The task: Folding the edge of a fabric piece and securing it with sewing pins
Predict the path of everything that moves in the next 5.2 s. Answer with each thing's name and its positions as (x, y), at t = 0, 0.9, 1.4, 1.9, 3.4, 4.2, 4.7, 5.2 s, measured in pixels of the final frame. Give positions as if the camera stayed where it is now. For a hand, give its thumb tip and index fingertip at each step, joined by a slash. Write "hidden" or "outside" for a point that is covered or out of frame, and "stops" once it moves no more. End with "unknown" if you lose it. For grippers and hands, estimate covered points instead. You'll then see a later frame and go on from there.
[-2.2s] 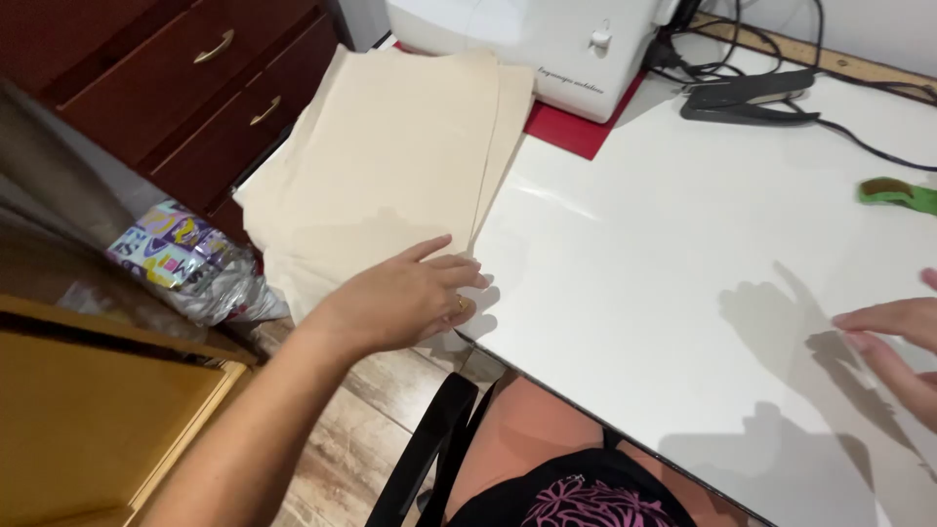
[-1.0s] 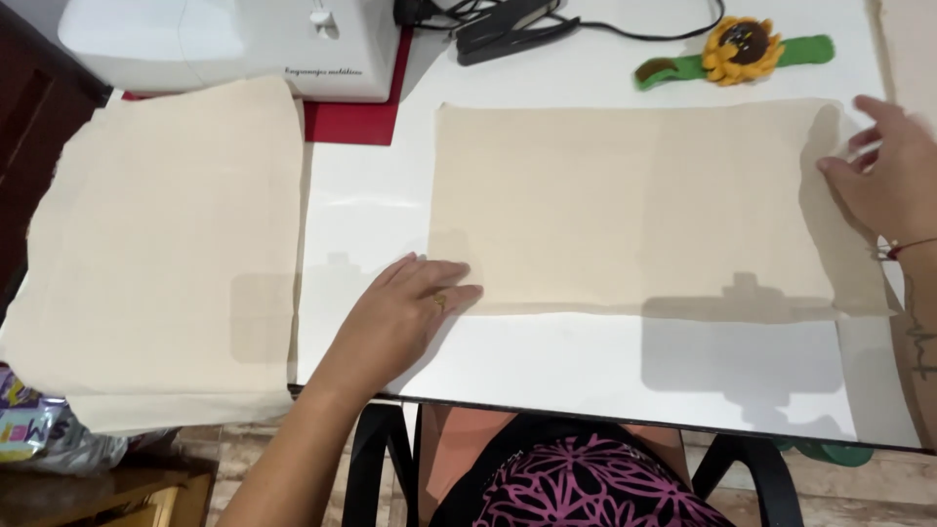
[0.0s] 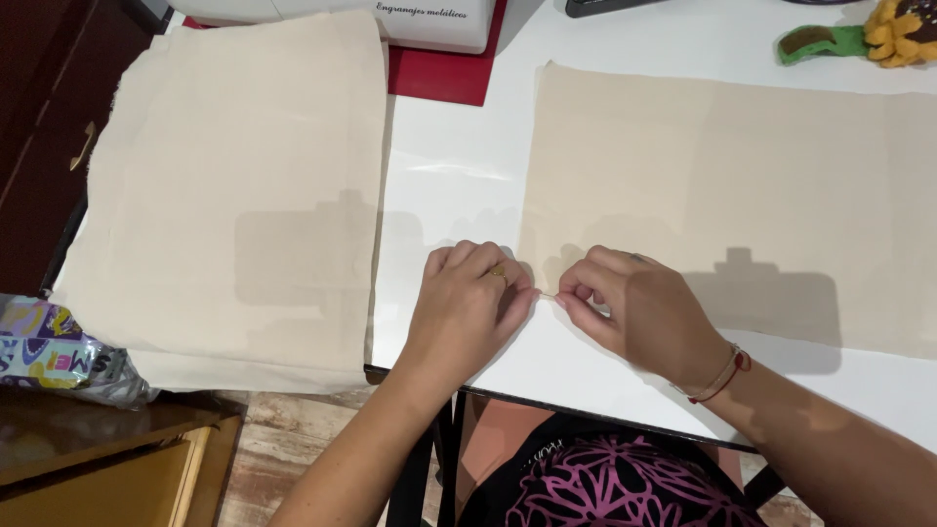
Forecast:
beige rectangular fabric piece: (754, 205) (746, 206) (743, 210) (740, 211) (767, 206) (774, 208) stops
left hand: (527, 296)/(518, 298) (523, 328)/(538, 299) (563, 366)/(527, 302) (584, 382)/(547, 300) (647, 410)/(597, 305) (677, 416)/(647, 311) (709, 452)/(657, 310) (717, 415)/(678, 318)
right hand: (568, 303)/(574, 303) (560, 305)/(571, 307) (553, 306)/(568, 309) (574, 309)/(585, 314) (651, 316)/(658, 312) (671, 322)/(697, 327) (695, 325)/(714, 329) (729, 332)/(730, 328)

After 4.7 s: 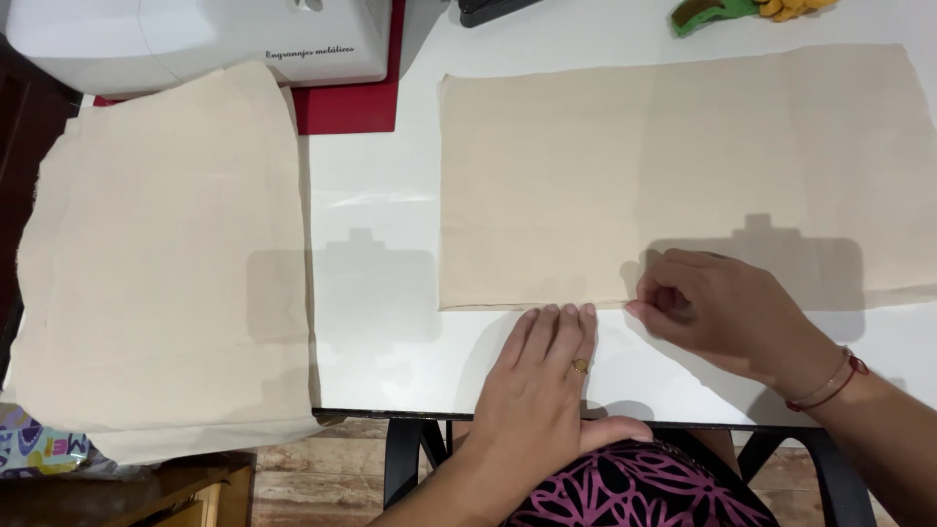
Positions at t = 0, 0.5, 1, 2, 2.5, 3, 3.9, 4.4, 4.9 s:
beige rectangular fabric piece: (682, 186) (683, 187) (688, 184) (689, 192) (671, 189) (662, 188) stops
left hand: (653, 438)/(586, 305) (658, 399)/(609, 308) (670, 390)/(639, 306) (724, 405)/(670, 308) (705, 387)/(671, 302) (727, 403)/(695, 300) (763, 404)/(729, 302) (778, 405)/(752, 300) (800, 415)/(759, 301)
right hand: (638, 309)/(657, 310) (669, 311)/(670, 307) (684, 318)/(691, 311) (707, 311)/(723, 310) (721, 311)/(718, 306) (707, 304)/(726, 318) (755, 313)/(758, 312) (763, 315)/(777, 314) (785, 312)/(793, 305)

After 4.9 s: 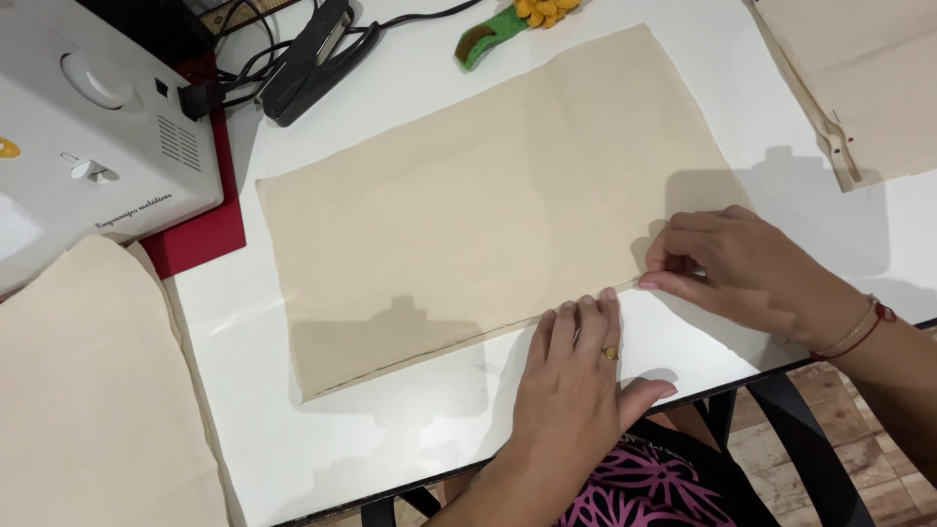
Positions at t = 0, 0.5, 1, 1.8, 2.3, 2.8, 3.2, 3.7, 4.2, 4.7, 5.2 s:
beige rectangular fabric piece: (495, 214) (488, 216) (486, 216) (481, 217) (475, 219) stops
left hand: (676, 385)/(606, 290) (707, 375)/(626, 284) (718, 365)/(652, 277) (738, 358)/(676, 267) (755, 361)/(684, 262) (770, 359)/(691, 259) (772, 343)/(711, 255) (794, 356)/(719, 249) (794, 346)/(727, 245) (809, 344)/(738, 241) (801, 336)/(739, 238)
right hand: (644, 286)/(655, 274) (674, 274)/(677, 269) (677, 279)/(691, 269) (698, 263)/(702, 269) (719, 251)/(717, 250) (740, 258)/(740, 256) (732, 254)/(756, 245) (758, 244)/(753, 243) (753, 250)/(762, 241) (773, 236)/(777, 220) (785, 256)/(767, 234)

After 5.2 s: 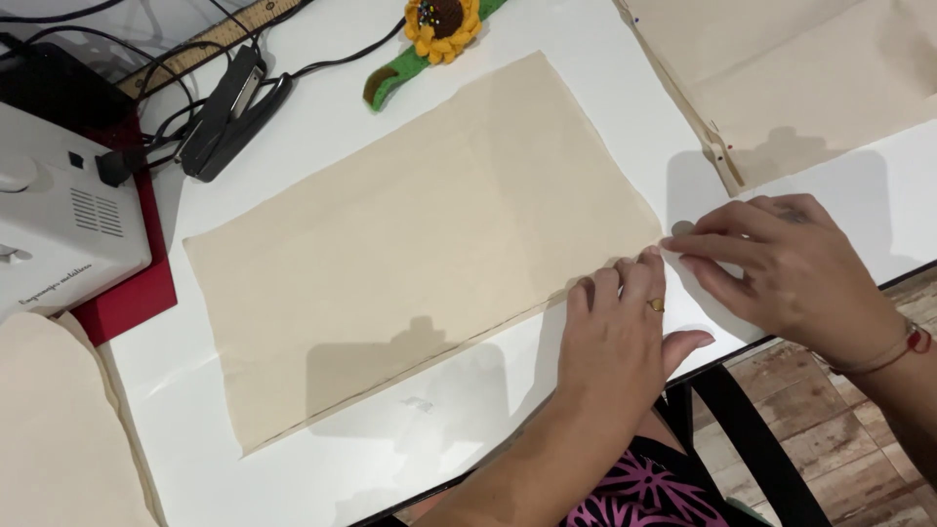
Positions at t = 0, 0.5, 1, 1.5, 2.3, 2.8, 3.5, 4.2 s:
left hand: (711, 336)/(644, 247) (653, 412)/(639, 313) (424, 440)/(419, 408) (435, 428)/(438, 421) (421, 443)/(433, 429) (434, 425)/(446, 422) (448, 431)/(448, 425) (409, 465)/(423, 438)
right hand: (688, 260)/(666, 242) (594, 185)/(579, 157) outside outside (410, 220)/(419, 228) (435, 71)/(417, 69) (457, 26)/(454, 24) (424, 209)/(426, 202)

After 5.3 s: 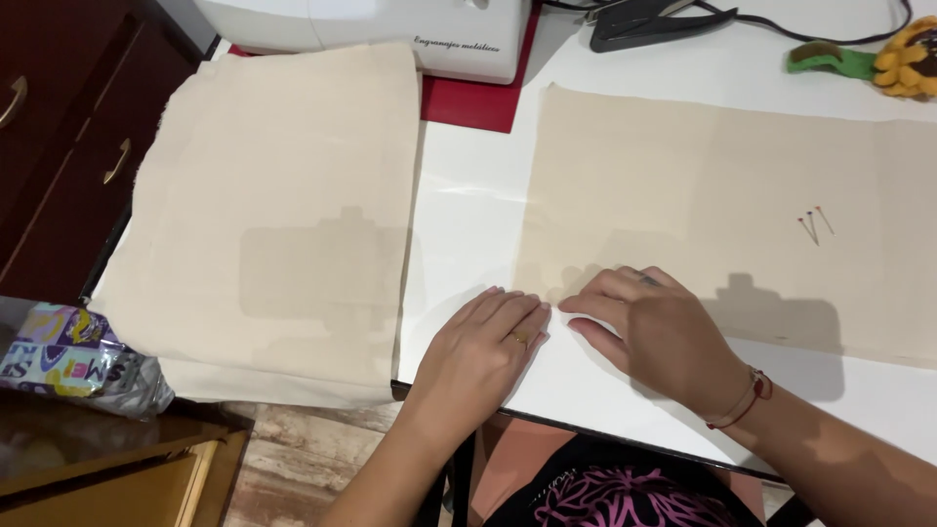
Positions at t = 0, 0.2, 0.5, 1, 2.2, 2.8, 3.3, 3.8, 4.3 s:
beige rectangular fabric piece: (754, 220) (746, 214) (741, 216) (744, 214) (745, 217) (746, 215) (748, 216) (755, 216) (793, 214)
left hand: (542, 333)/(547, 309) (529, 320)/(531, 318) (526, 308)/(527, 310) (531, 289)/(516, 296) (534, 313)/(528, 302) (582, 357)/(546, 291) (599, 398)/(580, 300) (605, 419)/(602, 302) (585, 416)/(598, 301)
right hand: (575, 324)/(562, 308) (573, 318)/(571, 312) (566, 314)/(567, 312) (563, 304)/(575, 310) (560, 303)/(578, 309) (578, 300)/(588, 303) (608, 310)/(631, 318) (625, 312)/(651, 322) (676, 307)/(651, 292)

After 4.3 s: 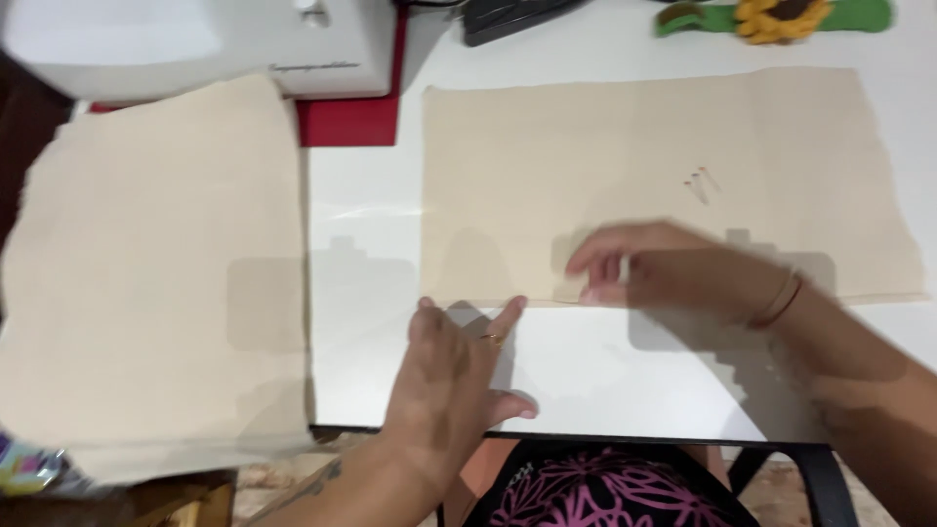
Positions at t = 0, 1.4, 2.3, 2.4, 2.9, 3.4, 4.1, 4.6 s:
beige rectangular fabric piece: (656, 190) (657, 191) (647, 193) (644, 194) (641, 194) (637, 194) stops
orange-headed sewing pin: (712, 180) (532, 261) (491, 304) (489, 305) (488, 307) (478, 307) (478, 307) (455, 317)
left hand: (526, 417)/(519, 299) (533, 408)/(525, 297) (512, 371)/(476, 295) (510, 369)/(467, 296) (510, 364)/(468, 294) (512, 358)/(468, 297) (518, 363)/(485, 306) (477, 363)/(432, 315)
right hand: (590, 292)/(569, 279) (551, 253)/(548, 258) (536, 294)/(525, 300) (532, 300)/(527, 301) (541, 300)/(530, 304) (512, 293)/(532, 316) (516, 299)/(511, 300) (524, 322)/(503, 309)

